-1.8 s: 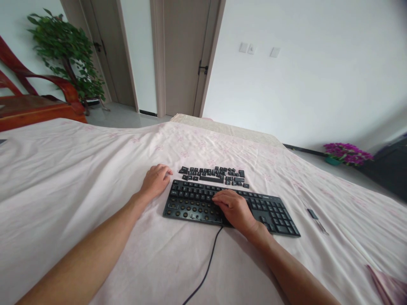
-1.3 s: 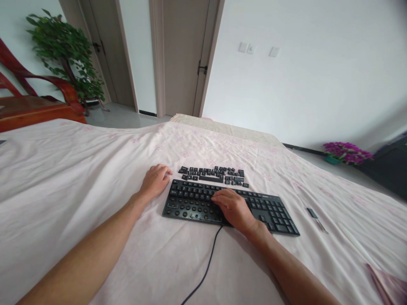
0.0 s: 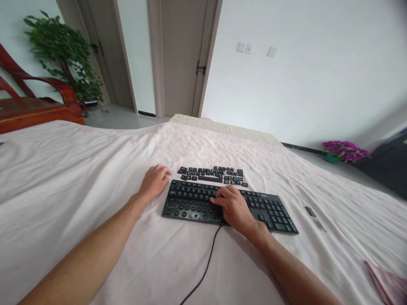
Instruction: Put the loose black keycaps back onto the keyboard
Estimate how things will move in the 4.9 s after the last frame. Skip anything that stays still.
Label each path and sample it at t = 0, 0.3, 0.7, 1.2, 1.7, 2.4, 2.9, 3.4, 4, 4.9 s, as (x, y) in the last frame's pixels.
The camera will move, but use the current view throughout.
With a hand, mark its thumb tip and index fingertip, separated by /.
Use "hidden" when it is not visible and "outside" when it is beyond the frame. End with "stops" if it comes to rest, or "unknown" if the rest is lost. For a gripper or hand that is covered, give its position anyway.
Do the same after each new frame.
small black keycap: (215, 168) (215, 168) (215, 168) (216, 166) (214, 164) (217, 167) (225, 173) (223, 179) (220, 187) (221, 193)
right hand: (222, 201)/(208, 202) (236, 183)/(225, 180) (225, 167)/(222, 167) (218, 166)/(216, 166) (215, 166)/(212, 163) (217, 171)/(215, 166) (226, 175)/(223, 172) unknown

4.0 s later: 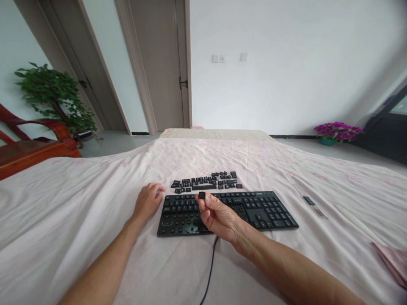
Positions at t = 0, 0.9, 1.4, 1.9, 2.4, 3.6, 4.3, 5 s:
small black keycap: (202, 196) (202, 202) (200, 202) (197, 202) stops
left hand: (160, 193)/(164, 192) (160, 193)/(163, 191) (160, 193)/(163, 190) (194, 205)/(193, 197) (193, 207)/(194, 202) (194, 201)/(198, 205) (193, 201)/(194, 208) (194, 200)/(196, 205)

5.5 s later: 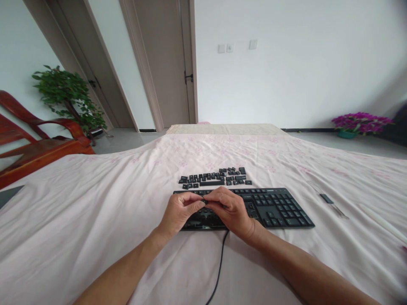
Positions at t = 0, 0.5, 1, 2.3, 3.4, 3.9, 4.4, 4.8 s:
small black keycap: (204, 201) (206, 202) hidden (204, 199) (204, 199) (204, 199) (228, 196) hidden
left hand: (205, 203)/(204, 201) (204, 205)/(203, 204) (204, 205)/(203, 203) (203, 199)/(202, 198) (203, 200)/(202, 197) (204, 199)/(201, 197) (174, 184)/(175, 182) (174, 186)/(175, 185)
right hand: (208, 204)/(202, 198) (208, 203)/(208, 202) (210, 207)/(203, 200) (206, 198)/(204, 205) (207, 202)/(202, 199) (209, 200)/(203, 197) (230, 196)/(225, 195) (224, 204)/(219, 201)

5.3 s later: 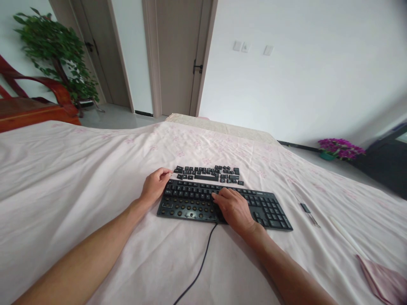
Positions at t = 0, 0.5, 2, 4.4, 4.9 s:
small black keycap: (217, 167) (217, 167) (217, 167) (191, 180) (189, 179)
left hand: (170, 174)/(173, 174) (171, 175)/(173, 176) (163, 170)/(165, 171) (187, 178)/(189, 179) (187, 176)/(187, 178)
right hand: (216, 199)/(213, 198) (218, 202)/(213, 199) (226, 166)/(222, 166) (193, 180)/(194, 179) (193, 180)/(195, 177)

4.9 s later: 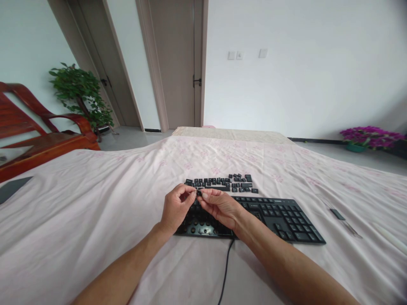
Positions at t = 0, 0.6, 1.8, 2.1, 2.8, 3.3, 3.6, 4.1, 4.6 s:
left hand: (195, 191)/(196, 193) (196, 192)/(196, 194) (180, 188)/(181, 189) stops
right hand: (201, 194)/(203, 191) (198, 198)/(198, 192) (235, 210)/(231, 210) (234, 212)/(232, 214) (235, 212)/(234, 215) (235, 215)/(230, 209) (237, 217)/(229, 210) (250, 205)/(234, 201) (238, 176)/(234, 175)

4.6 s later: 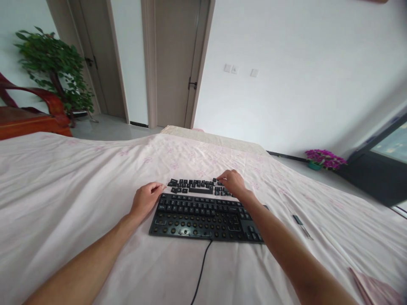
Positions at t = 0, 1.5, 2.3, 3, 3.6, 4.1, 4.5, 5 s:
small black keycap: (215, 180) (221, 191) (218, 198) hidden hidden hidden hidden hidden
right hand: (221, 180)/(218, 179) (223, 192)/(222, 186) (221, 200)/(220, 195) (223, 214)/(218, 213) (220, 215)/(214, 217) (223, 215)/(213, 218) (232, 211)/(218, 210) (231, 181)/(228, 179)

